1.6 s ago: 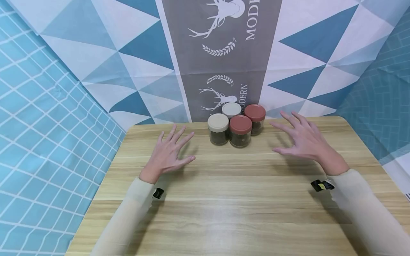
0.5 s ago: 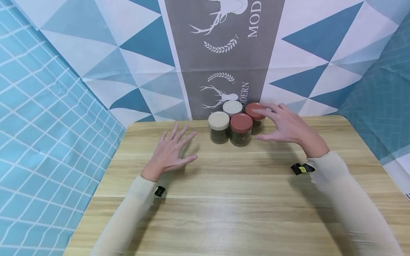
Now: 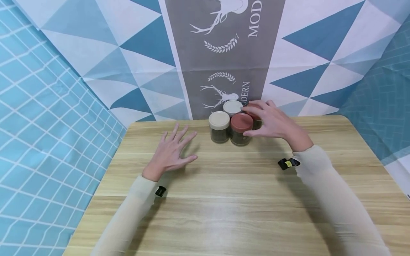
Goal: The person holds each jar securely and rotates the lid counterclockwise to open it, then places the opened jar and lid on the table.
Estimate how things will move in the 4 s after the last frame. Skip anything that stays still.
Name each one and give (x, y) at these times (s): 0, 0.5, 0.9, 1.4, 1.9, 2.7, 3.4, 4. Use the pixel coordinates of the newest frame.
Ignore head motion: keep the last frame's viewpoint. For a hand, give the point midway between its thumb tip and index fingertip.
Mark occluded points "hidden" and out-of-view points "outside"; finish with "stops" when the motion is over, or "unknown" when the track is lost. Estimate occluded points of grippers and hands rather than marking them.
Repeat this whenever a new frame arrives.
right hand: (241, 121) (233, 120) (232, 124) (230, 127) stops

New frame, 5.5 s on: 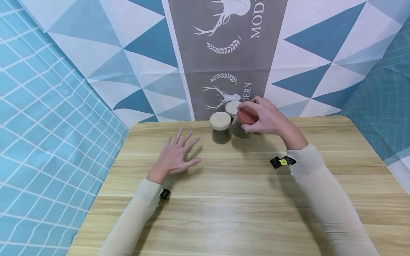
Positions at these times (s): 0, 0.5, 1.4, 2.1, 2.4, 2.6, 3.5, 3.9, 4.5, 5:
clear jar with dark contents: (240, 129) (239, 126) (237, 121) (235, 126) (233, 130) (232, 133) (233, 138) stops
red jar lid: (248, 116) (253, 115) (254, 114) (254, 119) (253, 123) (251, 126) (253, 131) stops
right hand: (238, 118) (242, 115) (245, 110) (246, 116) (245, 121) (245, 125) (246, 131) stops

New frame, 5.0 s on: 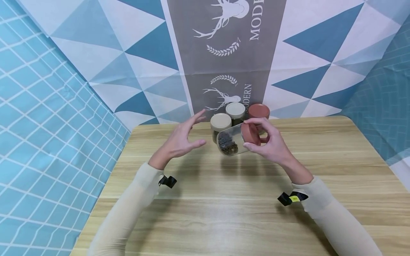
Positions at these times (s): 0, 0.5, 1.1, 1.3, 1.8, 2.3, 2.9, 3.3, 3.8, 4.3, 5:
red jar lid: (250, 134) (250, 134) (249, 136) (248, 136) (247, 137) (245, 137) (245, 138) stops
left hand: (203, 124) (209, 129) (222, 138) (226, 139) (231, 142) stops
right hand: (243, 133) (242, 134) (242, 135) (241, 135) (239, 136) (238, 137) (237, 138) (237, 136) (242, 128) (235, 133) (233, 137)

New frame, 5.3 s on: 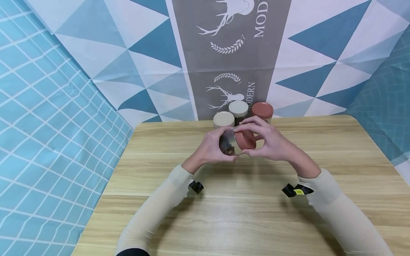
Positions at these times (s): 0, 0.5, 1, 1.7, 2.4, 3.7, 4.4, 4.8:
right hand: (236, 141) (239, 140) (244, 129) (238, 133) (237, 136) (239, 143) (243, 132) (243, 129)

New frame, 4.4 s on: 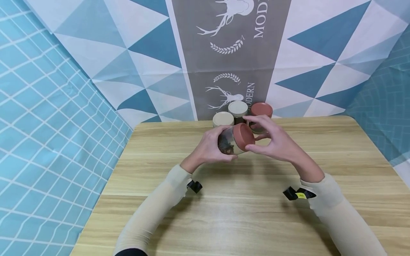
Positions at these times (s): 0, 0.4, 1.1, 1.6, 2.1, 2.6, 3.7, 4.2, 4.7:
right hand: (242, 132) (243, 130) (239, 132) (236, 137) (234, 139) (237, 145) (241, 130) (236, 138) (235, 140)

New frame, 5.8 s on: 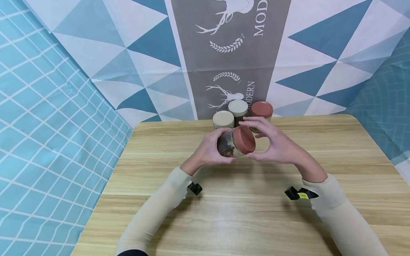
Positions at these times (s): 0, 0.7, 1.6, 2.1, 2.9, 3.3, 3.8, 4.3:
red jar lid: (244, 139) (246, 139) (246, 141) (248, 140) (262, 138) (263, 140) (261, 144) (256, 149)
right hand: (240, 140) (238, 136) (236, 143) (238, 143) (253, 140) (253, 141) (251, 146) (248, 151)

